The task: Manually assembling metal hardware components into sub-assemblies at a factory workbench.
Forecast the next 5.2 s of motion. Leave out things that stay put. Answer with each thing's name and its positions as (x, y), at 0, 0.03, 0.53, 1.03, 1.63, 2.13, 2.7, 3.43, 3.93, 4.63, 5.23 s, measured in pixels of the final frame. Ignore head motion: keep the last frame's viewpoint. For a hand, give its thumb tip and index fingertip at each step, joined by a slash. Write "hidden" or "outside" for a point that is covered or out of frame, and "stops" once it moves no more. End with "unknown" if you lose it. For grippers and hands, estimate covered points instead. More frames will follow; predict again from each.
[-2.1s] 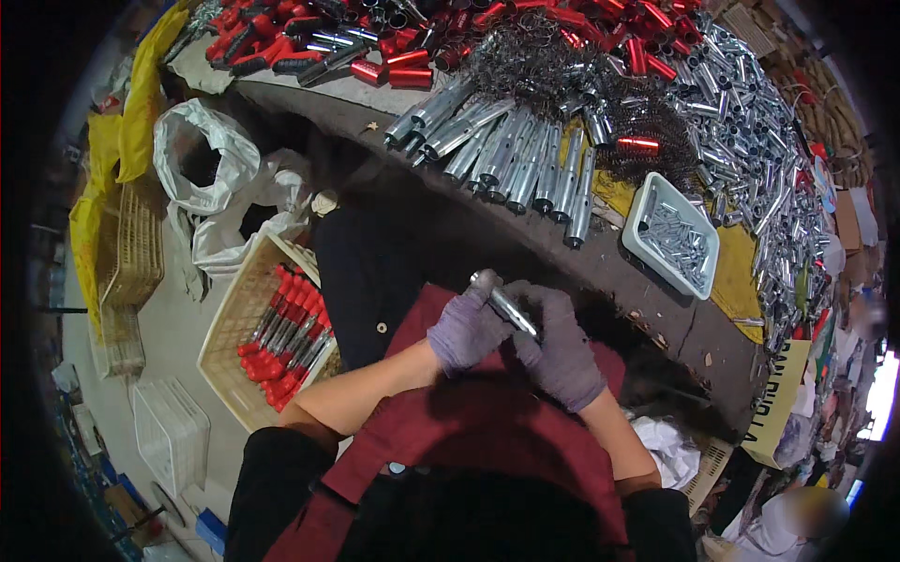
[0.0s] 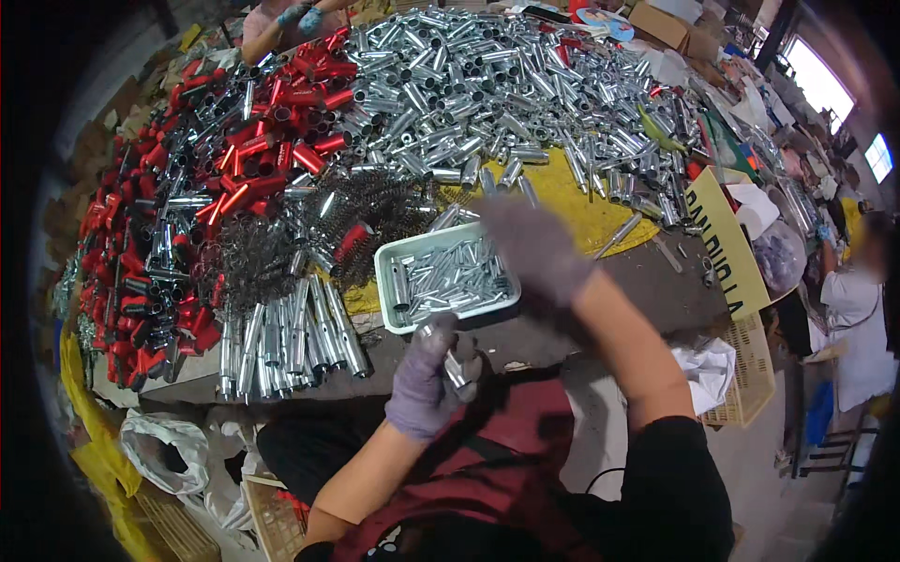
narrow steel shaft: (454, 370) (448, 380) (397, 427) (427, 441) (424, 444) (361, 456) (380, 456) hidden hidden hidden hidden
steel sleeve tube: (527, 190) (529, 191) (550, 205) (379, 440) (365, 452) (340, 438) (377, 422) hidden hidden hidden hidden
narrow steel shaft: hidden hidden hidden hidden hidden hidden hidden (584, 148) (552, 366) (486, 358) (453, 387)
left hand: (447, 350)/(453, 320) (433, 338)/(449, 317) (397, 413)/(395, 402) (407, 440)/(400, 420) (397, 465)/(390, 440) (343, 433)/(359, 421) (390, 463)/(386, 445) (289, 355)/(265, 335) (514, 355)/(514, 313) (463, 390)/(460, 353) (448, 415)/(444, 387)
right hand: (512, 226)/(501, 198) (520, 203)/(510, 174) (552, 245)/(565, 230) (416, 436)/(412, 421) (409, 449)/(416, 442) (359, 475)/(345, 438) (360, 392)/(389, 390) (581, 167)/(594, 169) (551, 351)/(546, 338) (488, 356)/(493, 368) (456, 395)/(444, 371)

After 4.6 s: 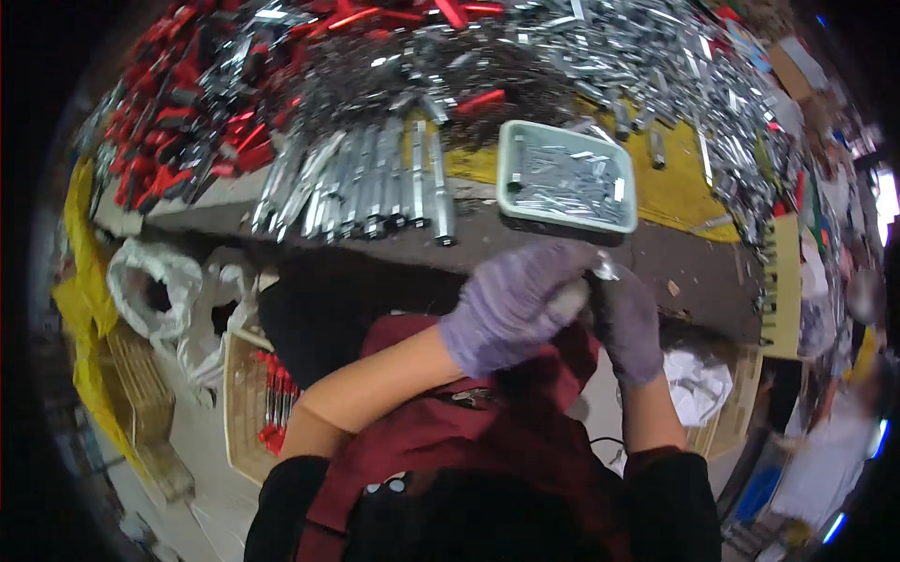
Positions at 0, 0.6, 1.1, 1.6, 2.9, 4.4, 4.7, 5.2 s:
narrow steel shaft: (602, 270) (562, 286) hidden hidden (455, 337) hidden hidden hidden
left hand: (573, 293)/(589, 254) (548, 315)/(567, 281) (482, 295)/(471, 242) (465, 295)/(475, 259) (474, 326)/(468, 302) (429, 193)/(394, 158) (437, 206)/(388, 163) (487, 235)/(453, 169)
right hand: (602, 269)/(587, 285) (566, 296)/(543, 269) (618, 144)/(626, 134) (648, 153)/(658, 139) (426, 303)/(463, 292) (703, 164)/(715, 160) (707, 165)/(715, 166) (781, 186)/(781, 185)

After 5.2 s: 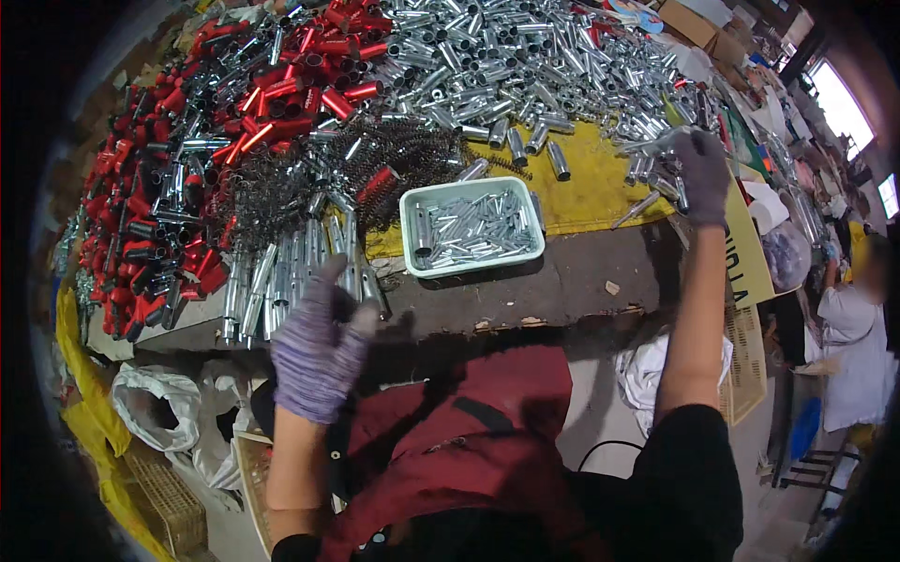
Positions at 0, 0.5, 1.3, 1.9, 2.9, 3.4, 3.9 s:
narrow steel shaft: (655, 142) (525, 359) (474, 334) (432, 312) (335, 312) hidden hidden
steel sleeve tube: (558, 160) (558, 160) (554, 153) (379, 319) (344, 259) hidden hidden
left hand: (385, 307)/(347, 261) (508, 336)/(521, 304) (436, 339)/(421, 286) (360, 324)/(385, 297) (354, 323)/(327, 292) (339, 263)/(310, 262) (481, 275)/(484, 260)
right hand: (682, 137)/(685, 135) (509, 370)/(495, 357) (552, 162)/(569, 154) (460, 327)/(449, 297) (452, 292)/(477, 297) (617, 171)/(634, 175) (571, 203)/(562, 182)

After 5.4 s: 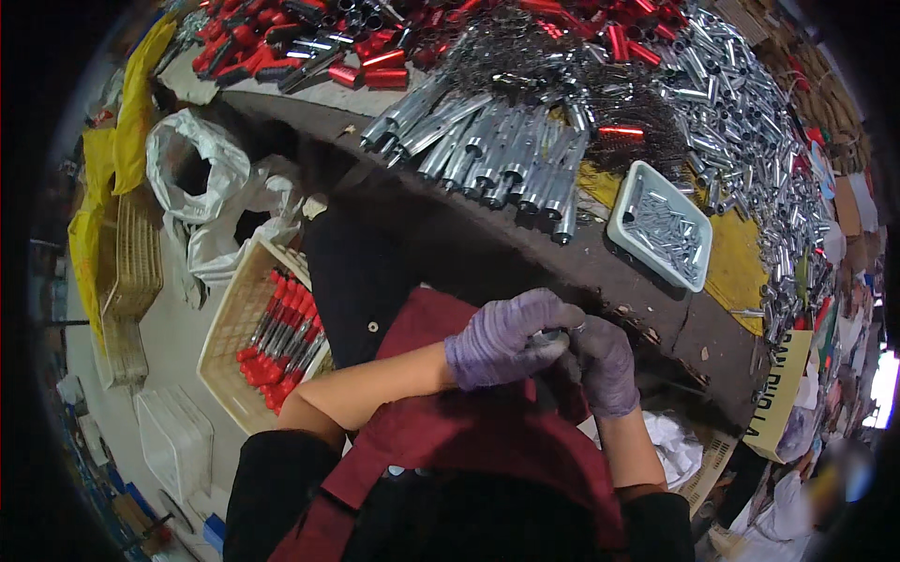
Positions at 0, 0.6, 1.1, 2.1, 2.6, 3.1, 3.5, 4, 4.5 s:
narrow steel shaft: (551, 337) (476, 295) hidden hidden hidden (557, 243) hidden hidden hidden
steel sleeve tube: hidden (436, 255) hidden hidden (587, 363) (611, 214) hidden hidden hidden
narrow steel shaft: (750, 312) (750, 312) (750, 312) (750, 312) (750, 312) (750, 312) (745, 322) (741, 335) (664, 350)
left hand: (560, 341)/(574, 314) (429, 246)/(443, 222) (493, 312)/(496, 280) (511, 372)/(520, 353) (533, 401)/(566, 367) (554, 260)/(563, 211) (537, 153)/(513, 115) (645, 237)/(650, 180) (669, 355)/(688, 343)
right hand: (577, 331)/(561, 336) (492, 312)/(499, 293) (490, 314)/(481, 284) (544, 396)/(561, 381) (606, 368)/(608, 370) (680, 319)/(673, 305) (744, 291)/(752, 289) (748, 329)/(754, 314) (662, 352)/(648, 339)

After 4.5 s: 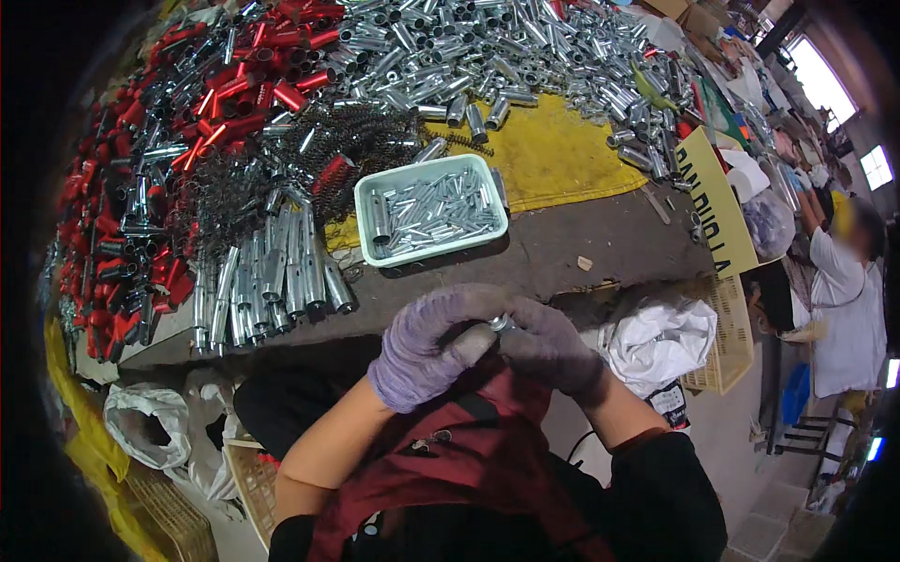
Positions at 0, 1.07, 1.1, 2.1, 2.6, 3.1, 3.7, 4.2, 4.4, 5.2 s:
narrow steel shaft: (501, 325) hidden hidden (471, 326) (465, 355) (460, 382) (412, 303) (415, 305) stops
steel sleeve tube: hidden (631, 145) (633, 146) (411, 328) (409, 350) (491, 338) (450, 282) (456, 289) stops
left hand: (485, 340)/(497, 312) (449, 351)/(435, 297) (447, 351)/(434, 297) (387, 324)/(397, 311) (436, 378)/(437, 364) (487, 405)/(479, 380) (426, 312)/(408, 280) (431, 312)/(421, 280) stops
right hand: (496, 330)/(482, 324) (624, 164)/(633, 153) (637, 165)/(646, 154) (486, 328)/(470, 299) (416, 380)/(430, 344) (521, 315)/(524, 303) (648, 203)/(655, 201) (648, 133)/(653, 132) (620, 120)/(629, 120) (590, 106)/(603, 101)

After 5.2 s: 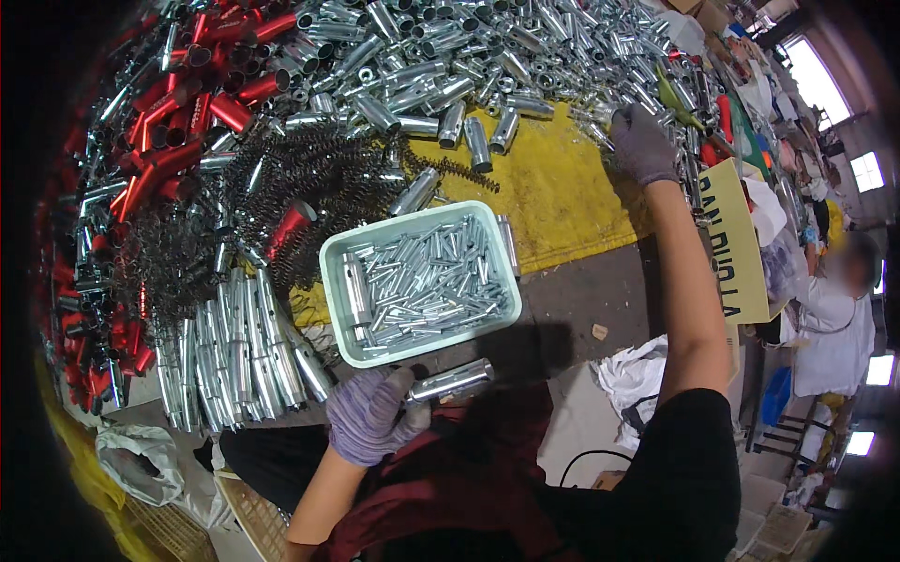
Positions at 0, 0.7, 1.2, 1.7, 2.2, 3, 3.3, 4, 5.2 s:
steel sleeve tube: hidden hidden hidden hidden hidden hidden hidden (614, 89) (529, 112)
right hand: (615, 120)/(629, 114) (598, 138)/(608, 117) (580, 98)/(584, 87) (582, 59)/(582, 52) (579, 91)/(569, 75) (579, 118)/(574, 102) (571, 107)/(578, 93) (623, 95)/(627, 91) (581, 127)/(580, 123)

